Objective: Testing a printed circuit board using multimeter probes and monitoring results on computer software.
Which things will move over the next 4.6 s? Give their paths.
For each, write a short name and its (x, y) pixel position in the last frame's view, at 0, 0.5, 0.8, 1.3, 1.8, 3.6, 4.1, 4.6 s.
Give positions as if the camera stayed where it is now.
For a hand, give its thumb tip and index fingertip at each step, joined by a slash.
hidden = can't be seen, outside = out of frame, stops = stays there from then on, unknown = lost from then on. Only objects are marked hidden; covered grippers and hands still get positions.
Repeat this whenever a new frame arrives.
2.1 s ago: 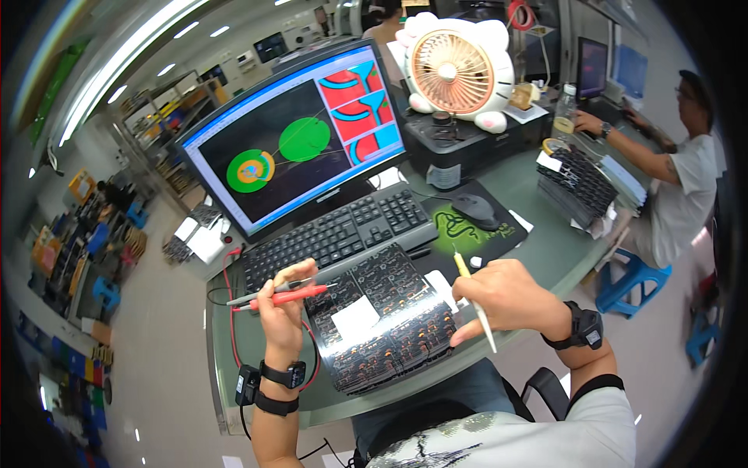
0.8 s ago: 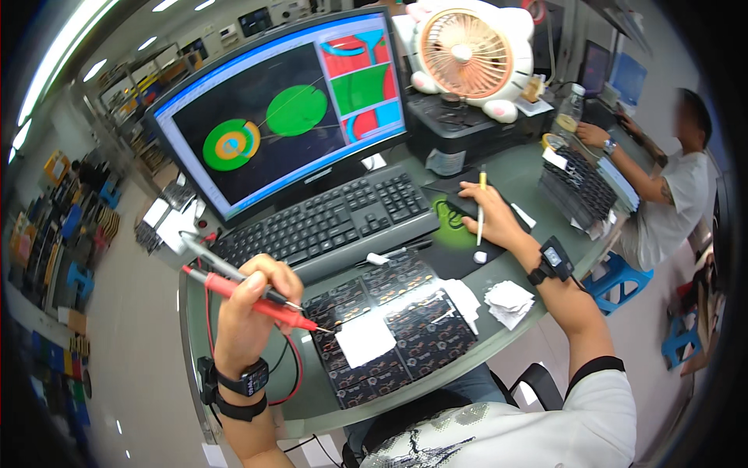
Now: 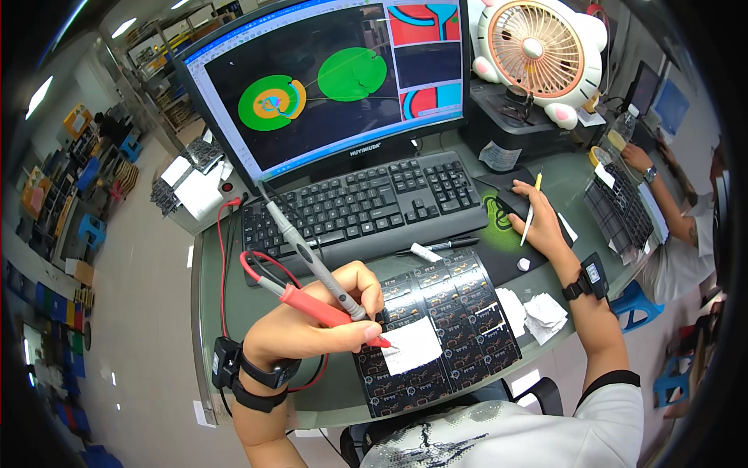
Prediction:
red multimeter probe: (327, 314) (345, 319) (352, 312) stops
grey multimeter probe: (318, 266) (338, 269) (344, 260) stops
left hand: (381, 334)/(368, 311) (388, 336)/(381, 314) stops

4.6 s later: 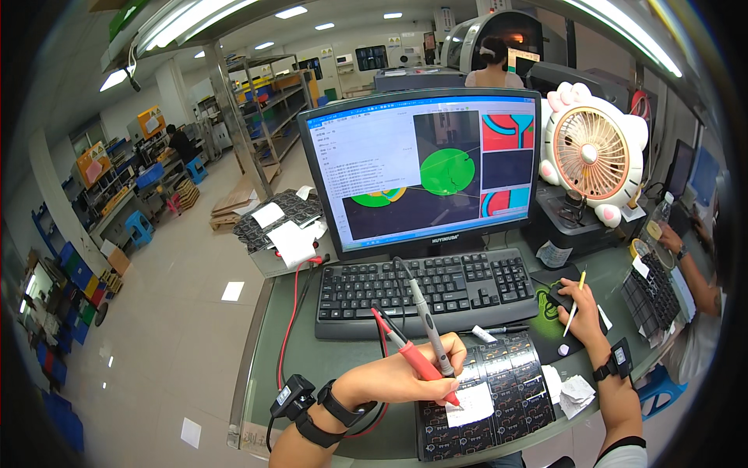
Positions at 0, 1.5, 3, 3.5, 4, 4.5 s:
red multimeter probe: (425, 370) (414, 360) (415, 371) (416, 369) (423, 369) (416, 365)
grey multimeter probe: (429, 326) (406, 323) (420, 333) (420, 331) (429, 326) (422, 324)
white craft knife with yellow tip: (575, 304) (581, 276) (528, 291) (528, 266) (540, 291) (549, 300)
left hand: (456, 388)/(450, 373) (453, 367)/(440, 355) (449, 389)/(439, 370) (452, 389)/(441, 371) (458, 391)/(449, 373) (452, 386)/(442, 367)
right hand: (563, 312)/(564, 293) (564, 262)/(566, 258) (515, 279)/(513, 276) (517, 258)/(518, 257) (525, 278)/(522, 275) (538, 285)/(538, 280)

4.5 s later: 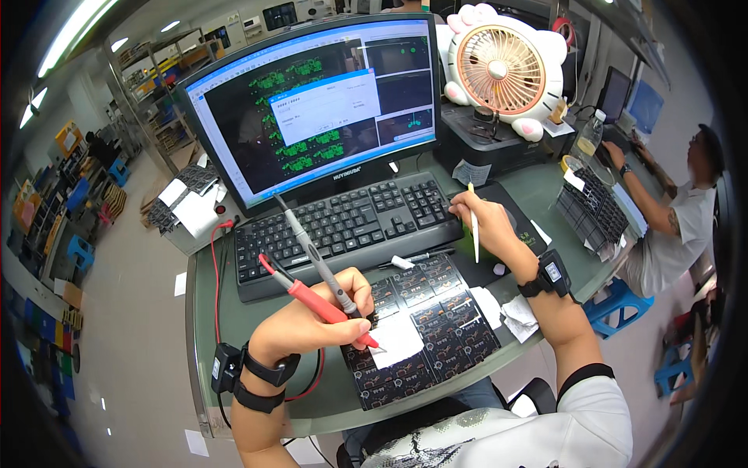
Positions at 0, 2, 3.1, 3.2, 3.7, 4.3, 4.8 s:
red multimeter probe: (327, 311) (259, 292) (289, 308) (291, 309) stops
grey multimeter probe: (323, 267) (247, 273) (281, 282) (282, 283) stops
white craft knife with yellow tip: (475, 222) (451, 249) (452, 223) (451, 223) (454, 221) stops
black circuit board panel with white label: (420, 330) (413, 333) (407, 301) stops
left hand: (371, 328)/(357, 309) (242, 258)/(293, 274) (300, 282)/(335, 325) (303, 288)/(337, 326) (307, 294)/(337, 326) stops
right hand: (459, 209)/(458, 204) (426, 275)/(415, 252) (423, 231)/(418, 220) (422, 232)/(417, 220) (424, 227)/(420, 218) stops

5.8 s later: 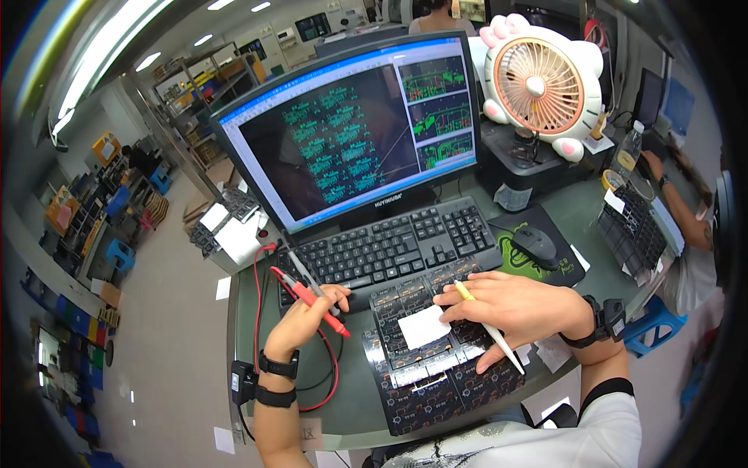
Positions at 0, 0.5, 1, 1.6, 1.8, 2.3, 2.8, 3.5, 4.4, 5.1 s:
red multimeter probe: (318, 308) (308, 338) (305, 340) (328, 313) (319, 318) (345, 339) (352, 358) (366, 368) (368, 368) (371, 365)
grey multimeter probe: (313, 283) (296, 309) (288, 318) (322, 289) (313, 293) (339, 320) (332, 335) (342, 347) (345, 346) (347, 340)
white craft knife with yellow tip: (491, 328) (543, 274) (535, 313) (474, 279) (473, 282) (474, 282) (474, 283) (496, 270) (547, 254) (544, 258)
black circuit board panel with white label: (444, 349) (450, 210) (408, 333) (418, 334) (417, 336) (419, 337) (416, 337) stops
left hand: (333, 294)/(343, 308) (302, 309)/(357, 323) (288, 315)/(346, 322) (344, 290)/(369, 308) (336, 295)/(354, 308) (366, 338)/(379, 327) (387, 362)/(376, 343) (401, 371)/(389, 356) (400, 373)/(391, 355) (404, 371)/(395, 355)
right hand: (478, 367)/(452, 314) (512, 247)/(509, 220) (499, 333)/(483, 320) (439, 301)/(448, 276) (440, 303)/(449, 280) (442, 306)/(450, 282) (443, 308)/(447, 284) (465, 282)/(468, 264) (531, 259)/(533, 235) (532, 260)/(530, 241)

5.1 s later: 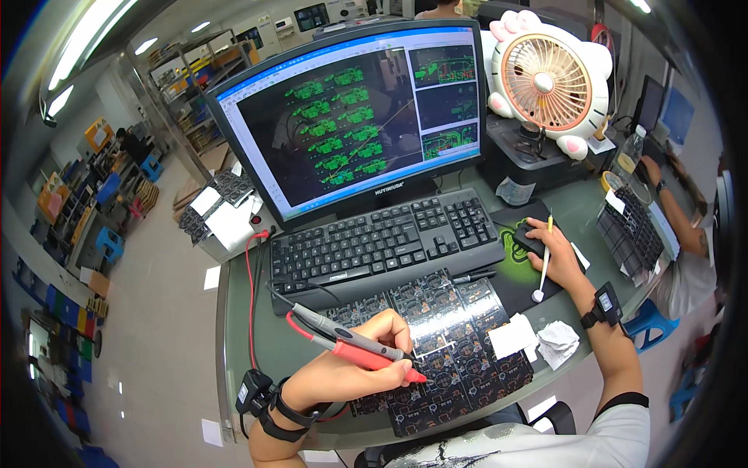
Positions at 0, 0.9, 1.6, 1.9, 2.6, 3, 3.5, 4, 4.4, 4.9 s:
red multimeter probe: (376, 363) (375, 355) (372, 368) (369, 370) (373, 346) (368, 346) (376, 355) (379, 350) stops
grey multimeter probe: (351, 336) (355, 324) (496, 278) (512, 324) (515, 331) (523, 338) (517, 350) stops
white craft knife with yellow tip: (546, 255) (543, 263) (517, 285) (521, 325) (521, 329) (524, 341) (515, 352) stops
left hand: (412, 369)/(402, 352) (414, 359)/(401, 345) (407, 374)/(409, 346) (404, 374)/(398, 353) (404, 364)/(391, 348) (401, 359)/(381, 337) (411, 376)/(394, 357) stops
right hand: (533, 257)/(532, 237) (497, 256)/(490, 250) (465, 315)/(484, 293) (482, 363)/(480, 347) (486, 368)/(479, 350) (488, 376)/(488, 361) (479, 382)/(481, 365) stops

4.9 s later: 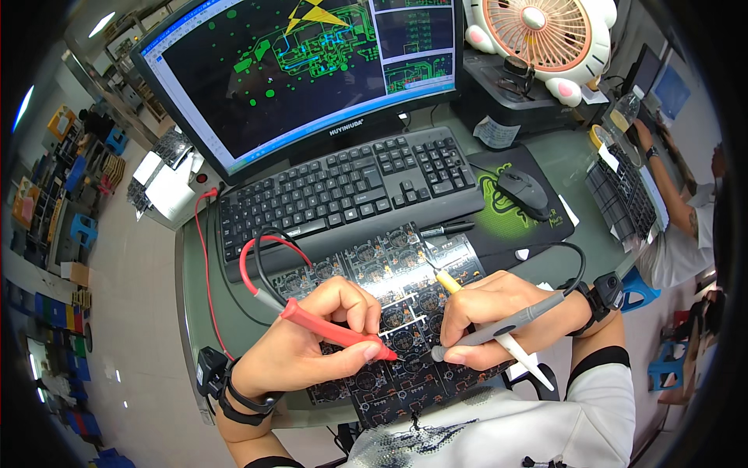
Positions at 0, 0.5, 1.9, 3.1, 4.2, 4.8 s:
red multimeter probe: (335, 332) (336, 333) (336, 340) (340, 346) (336, 334) (236, 296)
grey multimeter probe: (500, 326) (500, 327) (501, 326) (505, 310) (452, 255) (217, 237)
white craft knife with yellow tip: (497, 331) (497, 332) (495, 331) (503, 323) (480, 286) (500, 229)
left hand: (379, 351)/(353, 333) (378, 351)/(354, 333) (379, 354)/(356, 335) (382, 359)/(358, 342) (381, 347)/(382, 274) (225, 272)/(235, 272)
right hand: (453, 365)/(457, 346) (454, 367)/(456, 347) (451, 361)/(453, 346) (452, 351)/(463, 334) (418, 308)/(430, 287) (474, 228)/(473, 220)

